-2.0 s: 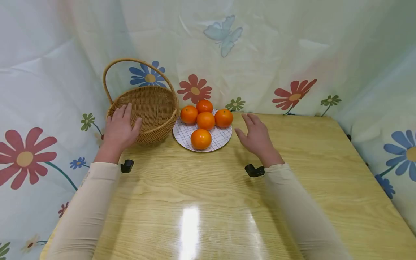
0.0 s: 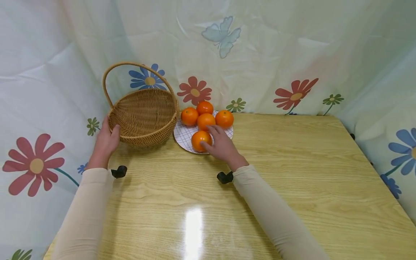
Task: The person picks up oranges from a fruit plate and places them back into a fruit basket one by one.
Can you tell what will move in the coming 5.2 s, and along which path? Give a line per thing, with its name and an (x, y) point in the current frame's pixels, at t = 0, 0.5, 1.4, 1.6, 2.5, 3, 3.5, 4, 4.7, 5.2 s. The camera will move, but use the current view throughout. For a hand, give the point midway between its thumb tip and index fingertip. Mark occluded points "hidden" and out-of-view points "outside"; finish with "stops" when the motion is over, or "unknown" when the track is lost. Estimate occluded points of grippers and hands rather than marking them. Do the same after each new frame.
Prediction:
orange: (201, 141) (199, 142) (198, 139) (196, 135) (186, 117) (172, 104) (162, 108) (164, 110) (149, 123) (149, 123)
right hand: (213, 135) (206, 137) (204, 137) (203, 134) (193, 116) (178, 105) (167, 109) (168, 112) (181, 115) (190, 117)

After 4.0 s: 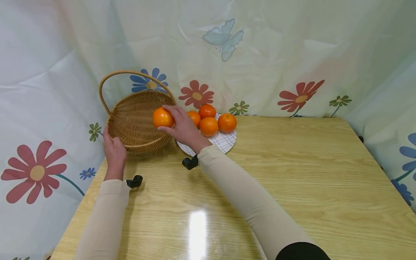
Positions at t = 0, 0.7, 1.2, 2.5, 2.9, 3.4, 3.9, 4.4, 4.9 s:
orange: (163, 118) (146, 135) stops
orange: (209, 126) (209, 126) (209, 126) (207, 125) (207, 125) (206, 125) (204, 124) (199, 123) (190, 121)
right hand: (170, 117) (182, 120) (192, 121) (211, 125) (211, 125) (211, 125) (210, 123) (204, 121) (196, 119)

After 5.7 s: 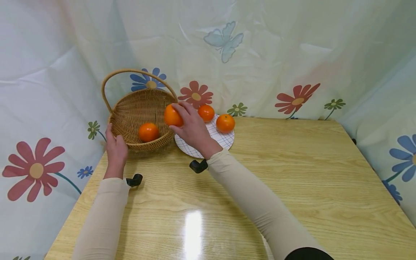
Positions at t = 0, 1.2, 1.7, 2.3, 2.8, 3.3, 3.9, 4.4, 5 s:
orange: (174, 116) (168, 115) (165, 118) stops
right hand: (180, 116) (173, 117) (174, 117) (184, 120) (201, 122) (213, 119) (221, 119) (226, 120) (228, 122)

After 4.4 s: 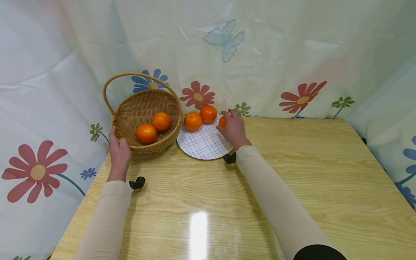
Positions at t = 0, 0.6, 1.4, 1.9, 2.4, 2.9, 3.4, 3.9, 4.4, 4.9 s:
orange: (226, 122) (226, 123) (224, 124) (220, 123) (213, 122) (206, 121) (195, 121) (185, 118) (172, 118) (168, 120)
right hand: (229, 120) (231, 122) (229, 123) (224, 122) (218, 121) (210, 120) (202, 119) (190, 118) (177, 118) (173, 119)

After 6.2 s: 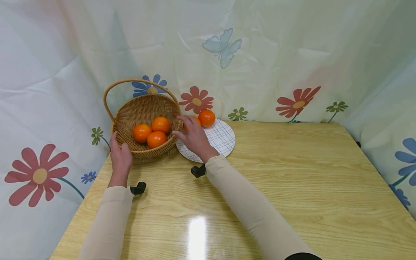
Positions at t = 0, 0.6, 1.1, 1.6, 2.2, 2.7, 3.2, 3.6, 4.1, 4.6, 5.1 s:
orange: (192, 124) (192, 124) (191, 125) (191, 125) (190, 126) (191, 128) (192, 130) (192, 133) (192, 134) (191, 132) (189, 130)
right hand: (184, 125) (192, 124) (194, 125) (195, 125) (195, 126) (196, 128) (198, 131) (199, 133) (198, 135) (199, 133) (198, 131)

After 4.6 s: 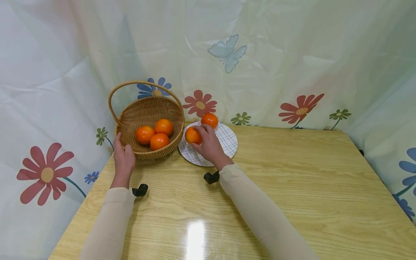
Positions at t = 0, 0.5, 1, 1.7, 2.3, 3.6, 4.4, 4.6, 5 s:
orange: (194, 135) (192, 133) (191, 131) (184, 127) (178, 125) (171, 131) stops
right hand: (202, 136) (201, 134) (199, 132) (192, 129) (186, 128) (192, 131) (201, 127) (202, 126) (207, 122)

